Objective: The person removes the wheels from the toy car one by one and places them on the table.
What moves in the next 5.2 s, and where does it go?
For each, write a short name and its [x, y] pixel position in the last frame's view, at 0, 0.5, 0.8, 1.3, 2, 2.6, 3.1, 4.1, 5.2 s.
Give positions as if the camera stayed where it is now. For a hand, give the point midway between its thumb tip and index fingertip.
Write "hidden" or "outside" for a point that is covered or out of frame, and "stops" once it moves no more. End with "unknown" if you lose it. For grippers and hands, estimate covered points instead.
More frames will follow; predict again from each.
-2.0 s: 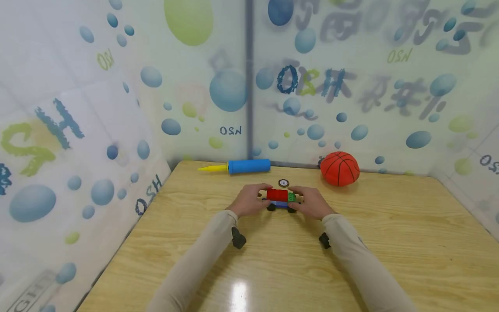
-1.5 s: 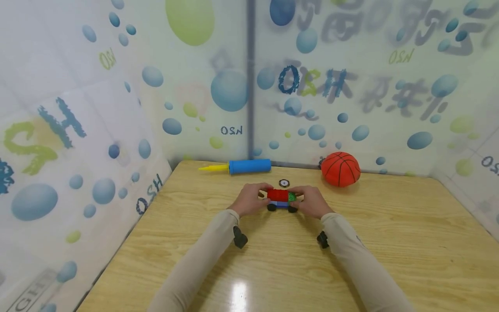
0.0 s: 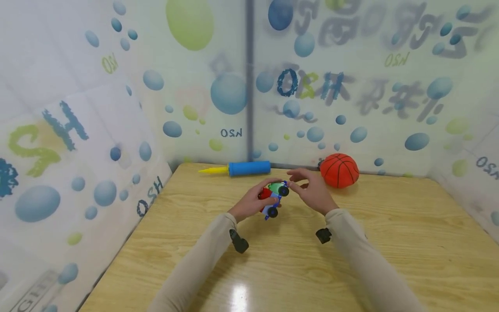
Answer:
colorful toy block car: [273, 198] [271, 198] [272, 198] [271, 200] [261, 192] [262, 191] [261, 191] [261, 187] [257, 189]
black toy wheel: [284, 191] [282, 187] [283, 186] [283, 189] [290, 191] [280, 199] [278, 200] hidden hidden
black toy wheel: [272, 211] [274, 211] [275, 211] [275, 213] [264, 205] [266, 204] [266, 203] [269, 197] [273, 196]
left hand: [275, 188] [274, 186] [277, 187] [277, 190] [263, 181] [263, 180] [263, 179] [262, 175] [258, 177]
right hand: [282, 179] [277, 187] [275, 187] [276, 191] [284, 193] [274, 201] [273, 200] [262, 199] [264, 199]

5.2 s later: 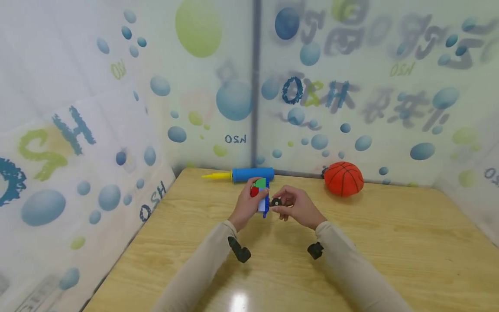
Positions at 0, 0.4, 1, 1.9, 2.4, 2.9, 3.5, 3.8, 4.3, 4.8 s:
black toy wheel: [277, 203] [289, 205] [292, 208] stops
right hand: [268, 206] [282, 207] [287, 210] [285, 208] [282, 201] [270, 197] [263, 205] stops

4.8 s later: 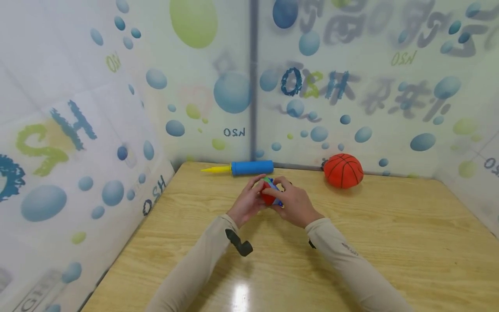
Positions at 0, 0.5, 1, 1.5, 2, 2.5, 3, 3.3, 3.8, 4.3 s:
colorful toy block car: [270, 192] [277, 193] [273, 202] [274, 203] [272, 202] [271, 204] [271, 203] [267, 198] stops
black toy wheel: hidden hidden [287, 207] [287, 197] [283, 192] [283, 194] [285, 193] [295, 184] [301, 199] [301, 201]
black toy wheel: hidden [269, 203] [270, 222] [276, 219] [278, 216] [277, 219] [275, 217] [271, 211] stops
left hand: [260, 177] [263, 189] [277, 199] [277, 189] [275, 190] [276, 194] [273, 192] [268, 186] stops
right hand: [261, 200] [271, 191] [272, 190] [279, 181] [276, 190] [274, 194] [277, 193] [287, 186] [296, 202] [296, 203]

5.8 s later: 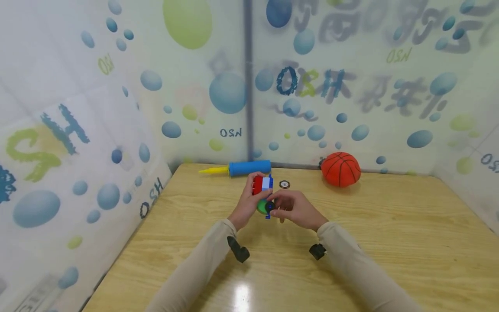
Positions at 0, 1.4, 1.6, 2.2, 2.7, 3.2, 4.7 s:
colorful toy block car: [263, 194] [261, 197] [260, 199] [262, 201] [263, 202] [264, 202] [277, 208]
black toy wheel: [270, 206] [294, 195] [308, 195] [312, 201] [307, 201] [307, 201] hidden
left hand: [263, 180] [262, 184] [262, 185] [264, 186] [265, 188] [267, 187] [276, 199]
right hand: [265, 207] [288, 198] [302, 197] [307, 203] [303, 202] [302, 203] [280, 200]

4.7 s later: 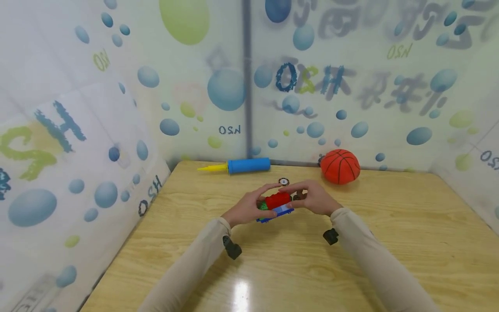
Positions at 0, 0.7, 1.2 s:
left hand: [275, 197] [277, 206] [278, 208]
right hand: [279, 198] [291, 203] [290, 205]

